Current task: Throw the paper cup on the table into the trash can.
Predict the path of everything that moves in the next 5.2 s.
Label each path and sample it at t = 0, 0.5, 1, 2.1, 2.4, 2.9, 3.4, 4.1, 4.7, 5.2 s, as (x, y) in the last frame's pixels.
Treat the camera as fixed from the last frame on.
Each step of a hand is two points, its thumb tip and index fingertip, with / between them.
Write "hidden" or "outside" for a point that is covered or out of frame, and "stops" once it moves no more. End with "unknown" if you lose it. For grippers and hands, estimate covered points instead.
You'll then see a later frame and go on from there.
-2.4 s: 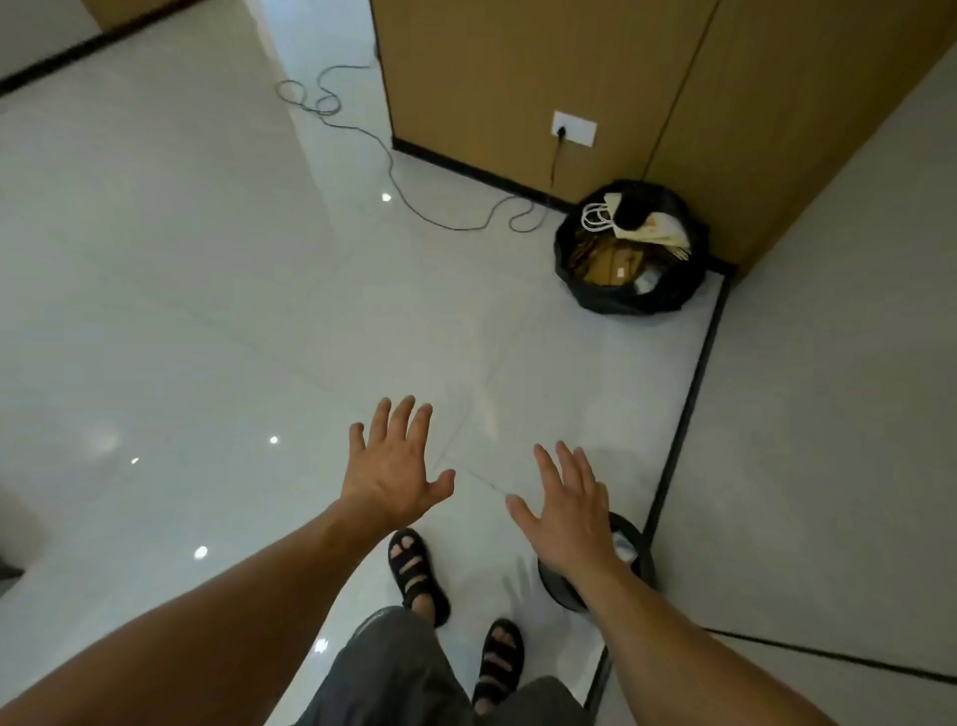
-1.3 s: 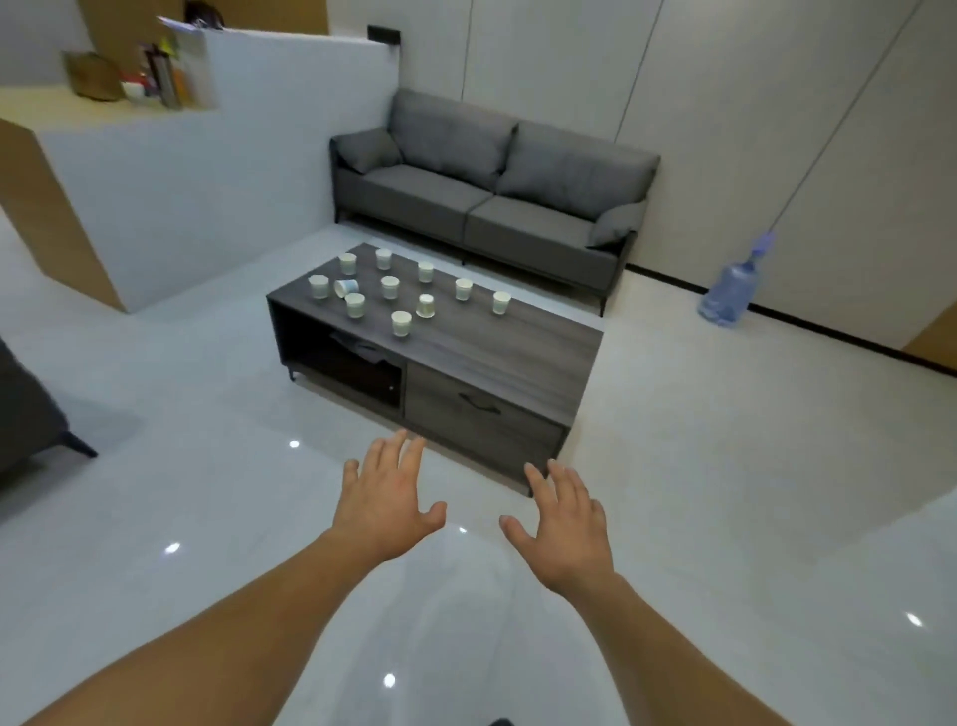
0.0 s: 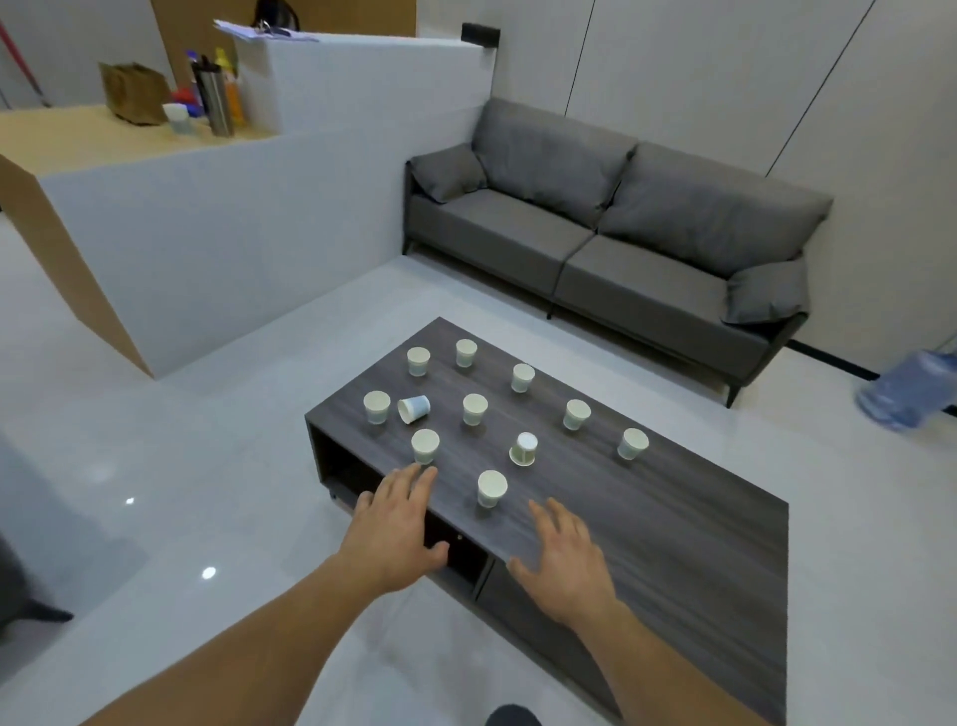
blue and white paper cup: (490, 488) (490, 488) (485, 488) (490, 429) (512, 391) (554, 374) (758, 547) outside hidden hidden
green and white paper cup: (523, 449) (523, 449) (523, 449) (526, 428) (552, 398) (588, 401) (788, 693) hidden hidden hidden
left hand: (451, 539)/(429, 460) (462, 470)/(448, 429) (464, 495)/(456, 465) (492, 444)/(484, 409) (511, 405)/(509, 377) (546, 387)/(564, 354) (741, 561)/(804, 520) outside unknown
right hand: (510, 553)/(534, 496) (495, 482)/(498, 448) (479, 493)/(487, 472) (520, 437)/(532, 426) (540, 408)/(560, 394) (573, 415)/(600, 402) (753, 690)/(834, 710) unknown

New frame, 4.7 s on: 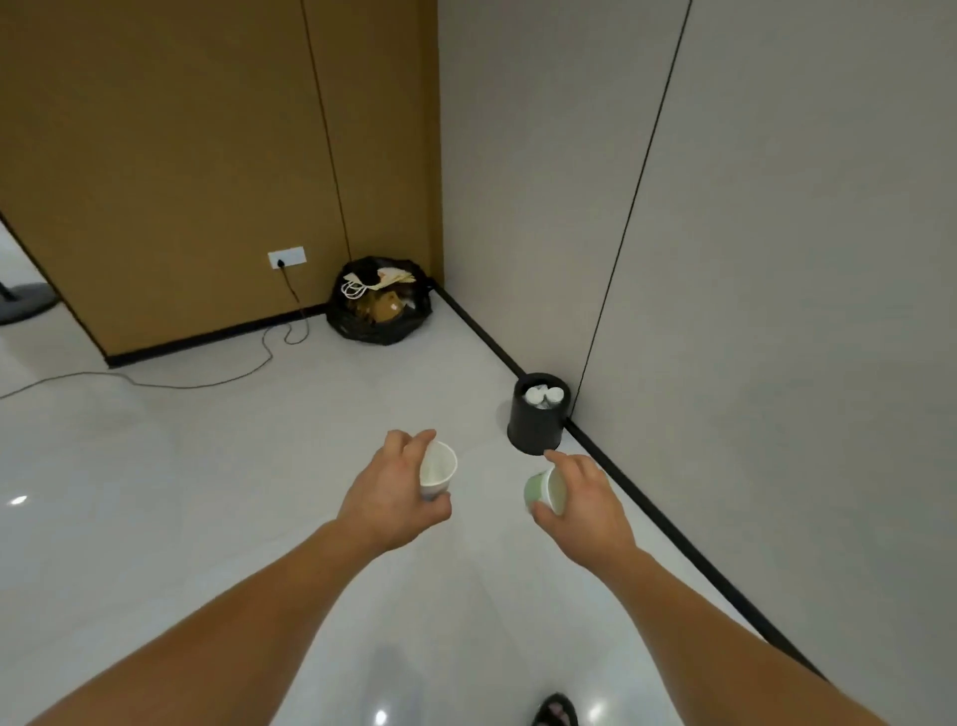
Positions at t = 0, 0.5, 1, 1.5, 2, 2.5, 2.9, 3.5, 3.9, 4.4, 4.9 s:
blue and white paper cup: (437, 469) (548, 349) (556, 300) (552, 325) (541, 382) (536, 391) (534, 395) (534, 395) hidden hidden hidden
green and white paper cup: (544, 491) (621, 360) (591, 300) (579, 313) (553, 368) (549, 380) (550, 380) (550, 380) (550, 380) hidden hidden
left hand: (451, 489)/(429, 425) (558, 364)/(543, 323) (562, 312)/(554, 284) (560, 332)/(547, 314) (546, 389)/(535, 374) (539, 397)/(530, 384) (543, 398)/(533, 384) (537, 382)/(521, 368) (498, 318)/(477, 309) (496, 321)/(459, 322) (552, 442)/(521, 475)
right hand: (535, 502)/(548, 451) (611, 376)/(620, 347) (584, 321)/(594, 302) (572, 335)/(576, 323) (553, 388)/(554, 374) (549, 401)/(547, 386) (546, 401)/(548, 387) (546, 388)/(548, 372) (516, 327)/(518, 313) (511, 317)/(492, 303) (529, 407)/(476, 395)

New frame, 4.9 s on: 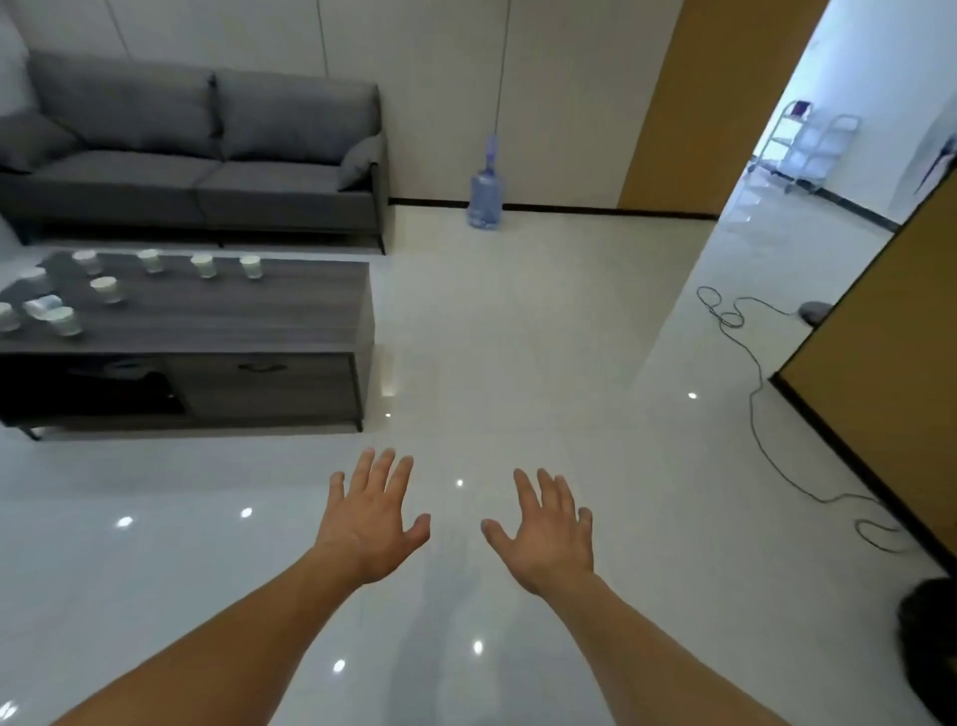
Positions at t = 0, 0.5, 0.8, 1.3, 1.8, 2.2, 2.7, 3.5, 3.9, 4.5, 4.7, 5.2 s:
blue and white paper cup: (251, 266) (251, 266) (251, 266) (251, 266) (251, 266) (251, 266) (251, 266) (192, 276) (159, 281) (141, 243) (138, 229) (168, 183)
blue and white paper cup: (203, 265) (203, 265) (203, 265) (203, 265) (203, 265) (203, 265) (203, 265) (203, 265) (203, 265) (181, 248) (179, 225) (187, 198)
left hand: (429, 508)/(406, 450) (135, 429)/(103, 388) (101, 379)/(67, 347) (80, 305)/(42, 288) (43, 241)/(21, 223) (87, 224)/(74, 208) (166, 230)/(160, 220) (185, 267)/(180, 259) (158, 273)/(148, 262) (140, 227)/(131, 221) (132, 214)/(126, 205) (141, 170)/(148, 143)
right hand: (487, 512)/(523, 463) (229, 414)/(267, 371) (193, 364)/(224, 331) (162, 291)/(186, 272) (131, 243)/(157, 227) (147, 236)/(172, 224) (212, 246)/(228, 236) (176, 257)/(188, 254) (186, 262)/(191, 245) (171, 244)/(181, 240) (166, 219)/(180, 216) (171, 186)/(194, 180)

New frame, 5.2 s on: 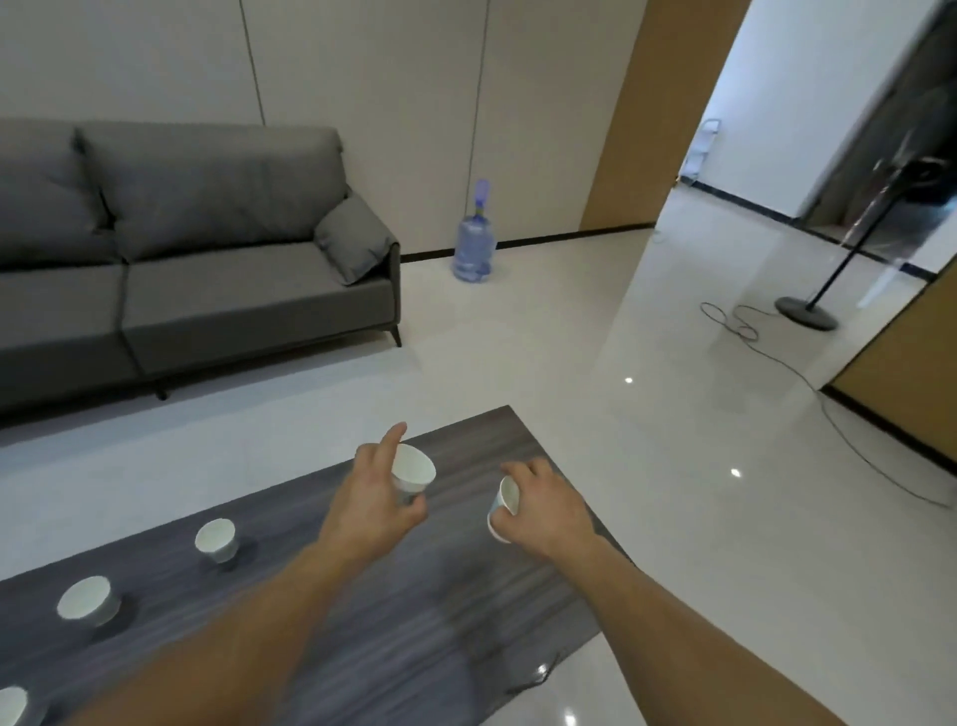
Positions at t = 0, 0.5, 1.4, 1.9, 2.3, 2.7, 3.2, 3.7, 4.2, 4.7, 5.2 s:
blue and white paper cup: (411, 472) (828, 540) outside outside outside outside outside outside outside outside hidden
blue and white paper cup: (504, 507) outside outside outside outside outside outside outside outside stops
left hand: (423, 494)/(404, 424) (880, 586)/(853, 496) outside outside outside outside outside outside outside outside outside
right hand: (496, 506)/(502, 464) outside outside outside outside outside outside outside outside outside outside

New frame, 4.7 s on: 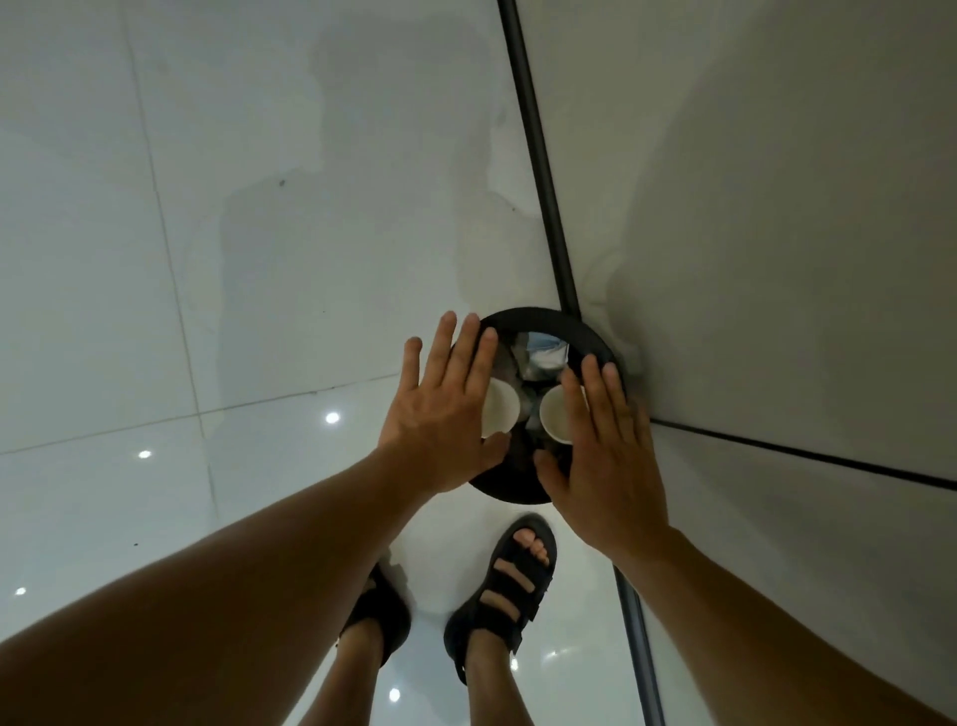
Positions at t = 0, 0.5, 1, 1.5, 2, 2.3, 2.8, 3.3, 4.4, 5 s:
left hand: (509, 437)/(487, 330) (20, 384)/outside unknown
right hand: (542, 447)/(574, 373) (148, 452)/(229, 187) unknown

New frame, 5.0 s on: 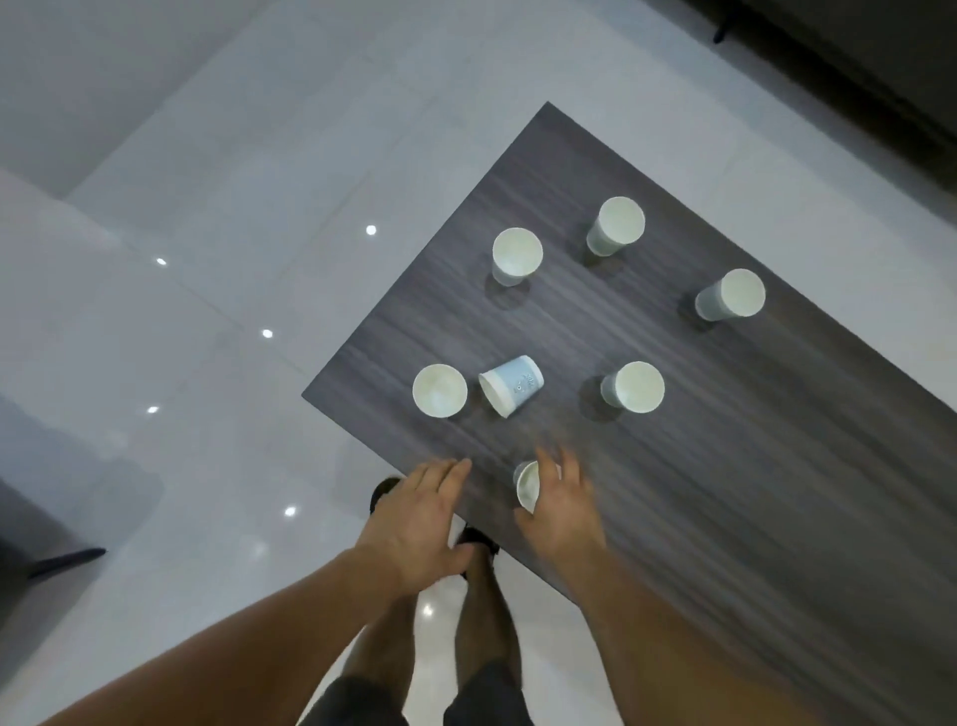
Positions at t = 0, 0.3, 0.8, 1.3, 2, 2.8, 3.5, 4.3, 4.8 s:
blue and white paper cup: (528, 485) (470, 469) (342, 469) (327, 444) outside hidden hidden hidden outside
blue and white paper cup: (440, 391) (440, 391) (440, 391) (495, 390) outside hidden hidden hidden outside
left hand: (478, 537)/(468, 449) (466, 511)/(462, 425) (361, 504)/(325, 422) (360, 484)/(299, 371) outside/(827, 638) unknown
right hand: (514, 506)/(541, 444) (443, 474)/(484, 413) (438, 427)/(405, 368) (494, 409)/(486, 332) outside unknown

